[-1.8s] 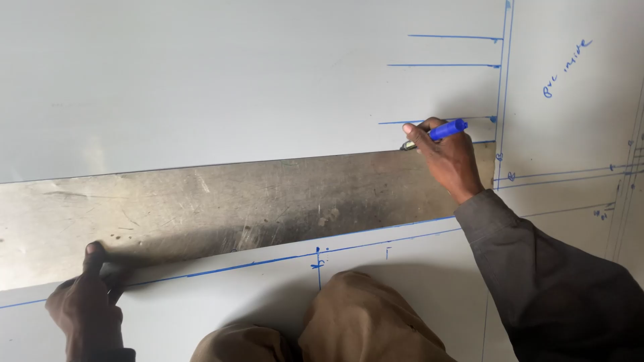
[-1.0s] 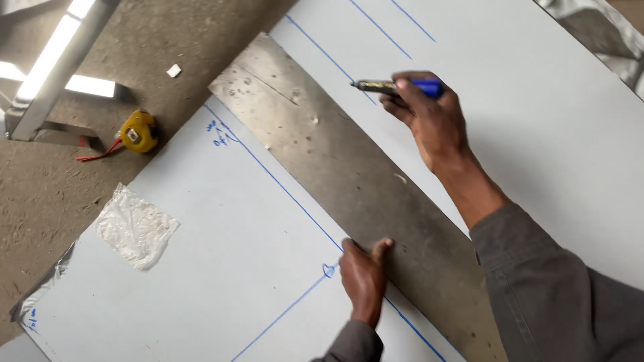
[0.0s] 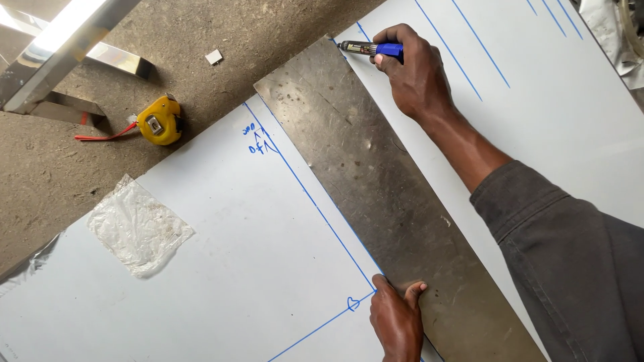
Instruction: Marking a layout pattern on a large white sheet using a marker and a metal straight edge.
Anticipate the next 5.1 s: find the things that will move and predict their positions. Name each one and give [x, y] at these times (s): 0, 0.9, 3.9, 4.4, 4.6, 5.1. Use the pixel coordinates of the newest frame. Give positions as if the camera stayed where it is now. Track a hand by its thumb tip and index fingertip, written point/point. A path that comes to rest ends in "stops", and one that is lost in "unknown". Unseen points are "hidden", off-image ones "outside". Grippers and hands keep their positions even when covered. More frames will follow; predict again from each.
long metal straight edge: [443, 263] [473, 323] outside outside outside outside
blue marker: [370, 48] [596, 303] outside outside outside outside
right hand: [378, 57]/[378, 43] [613, 334]/[602, 332] outside outside outside outside

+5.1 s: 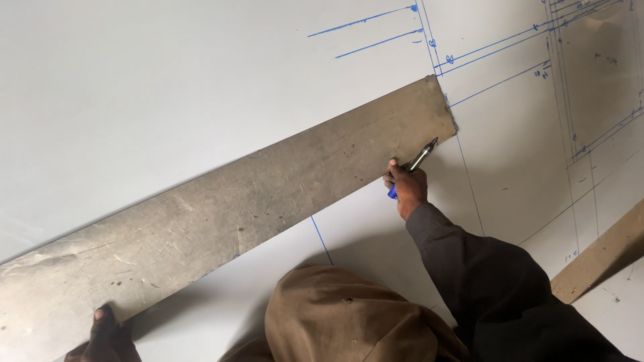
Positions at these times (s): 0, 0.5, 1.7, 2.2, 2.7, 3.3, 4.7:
long metal straight edge: [201, 227] [198, 226] [183, 244] [130, 270] [201, 215] [188, 240] [198, 233]
blue marker: [414, 166] [413, 166] hidden hidden hidden [411, 173] [479, 64]
left hand: [99, 306]/[115, 316] [98, 308]/[103, 314] [101, 310]/[100, 324] [55, 327]/[74, 339] [60, 321]/[77, 331] [66, 323]/[88, 340] [77, 322]/[101, 330]

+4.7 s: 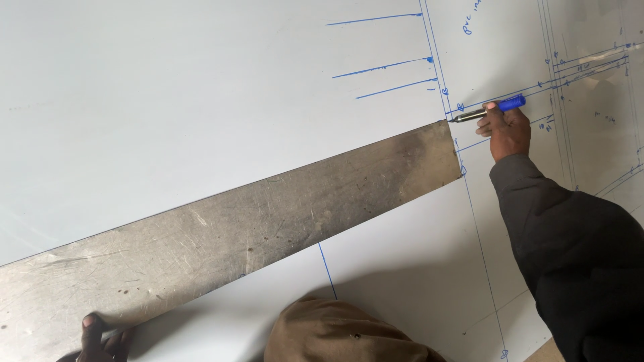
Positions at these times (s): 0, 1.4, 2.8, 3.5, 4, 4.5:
long metal straight edge: [211, 241] [202, 248] [97, 305] [92, 310] [103, 299] [125, 294]
blue marker: [487, 111] [433, 116] outside outside outside outside
left hand: [88, 315]/[107, 326] [86, 317]/[88, 340] [83, 325]/[90, 352] [87, 323]/[91, 357] [83, 328]/[91, 357] [76, 331]/[91, 353]
right hand: [492, 101]/[483, 116] [429, 116]/[427, 120] outside outside outside outside

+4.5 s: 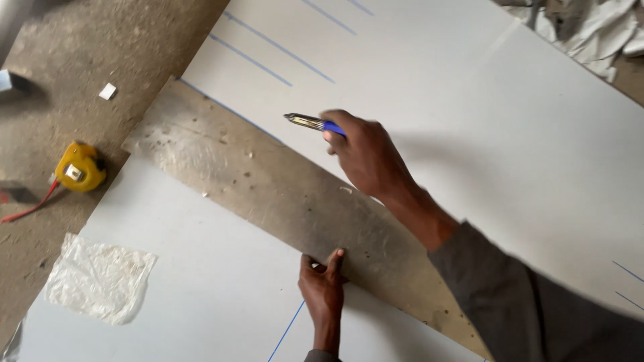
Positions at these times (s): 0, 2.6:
long metal straight edge: [387, 259] [323, 289]
blue marker: [315, 124] [518, 294]
left hand: [341, 248]/[329, 268] [181, 347]/outside
right hand: [332, 133]/[321, 123] [498, 279]/[492, 290]

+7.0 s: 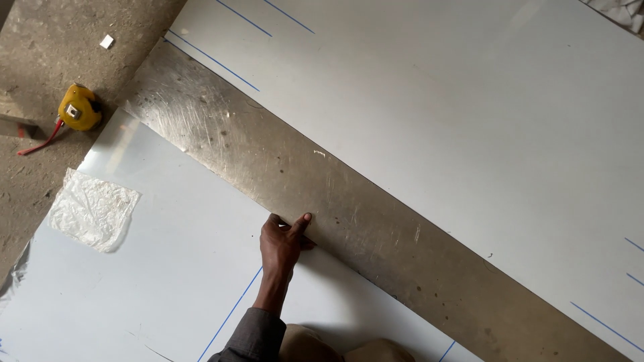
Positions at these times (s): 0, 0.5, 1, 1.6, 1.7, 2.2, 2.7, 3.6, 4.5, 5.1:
long metal straight edge: [387, 247] [391, 248] [378, 244] [401, 253] [402, 252] [390, 251] [394, 251] [394, 253] [375, 240] [329, 217]
blue marker: hidden hidden outside outside outside outside outside outside [556, 257] [158, 27]
left hand: [312, 213]/[297, 222] [311, 215]/[298, 225] [311, 218]/[300, 236] [309, 214]/[293, 232] [308, 214]/[293, 232] [309, 215]/[296, 240] [314, 217]/[299, 233] [312, 218]/[301, 235] [311, 220]/[296, 234] [301, 222]/[289, 237]

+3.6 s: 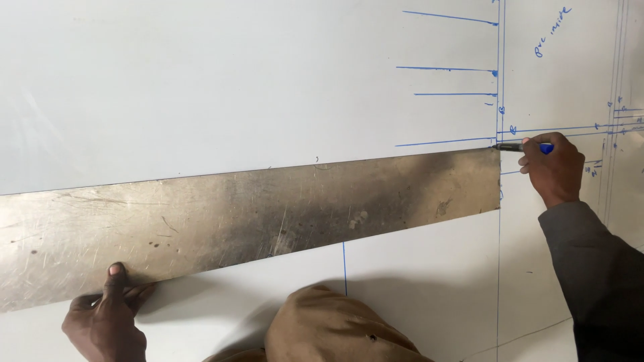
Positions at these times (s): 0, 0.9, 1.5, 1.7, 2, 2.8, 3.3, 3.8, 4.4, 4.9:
long metal straight edge: [241, 217] [194, 231] [121, 252] [114, 253] [116, 251] [117, 250] [173, 237] [118, 272] [226, 220] [230, 215]
blue marker: [523, 148] [341, 124] outside outside outside outside [223, 166] [343, 189] [418, 254] [418, 236]
left hand: [116, 263]/[122, 287] [111, 268]/[114, 292] [101, 279]/[105, 303] [99, 280]/[102, 304] [103, 274]/[106, 305] [80, 280]/[86, 309] [102, 271]/[105, 296] outside [70, 262]/[81, 290] [70, 261]/[87, 289]
right hand: [524, 139]/[528, 145] [337, 108]/[339, 105] outside outside outside outside [239, 207]/[225, 179] [326, 215]/[325, 210] [401, 243]/[395, 241] [395, 230]/[406, 231]

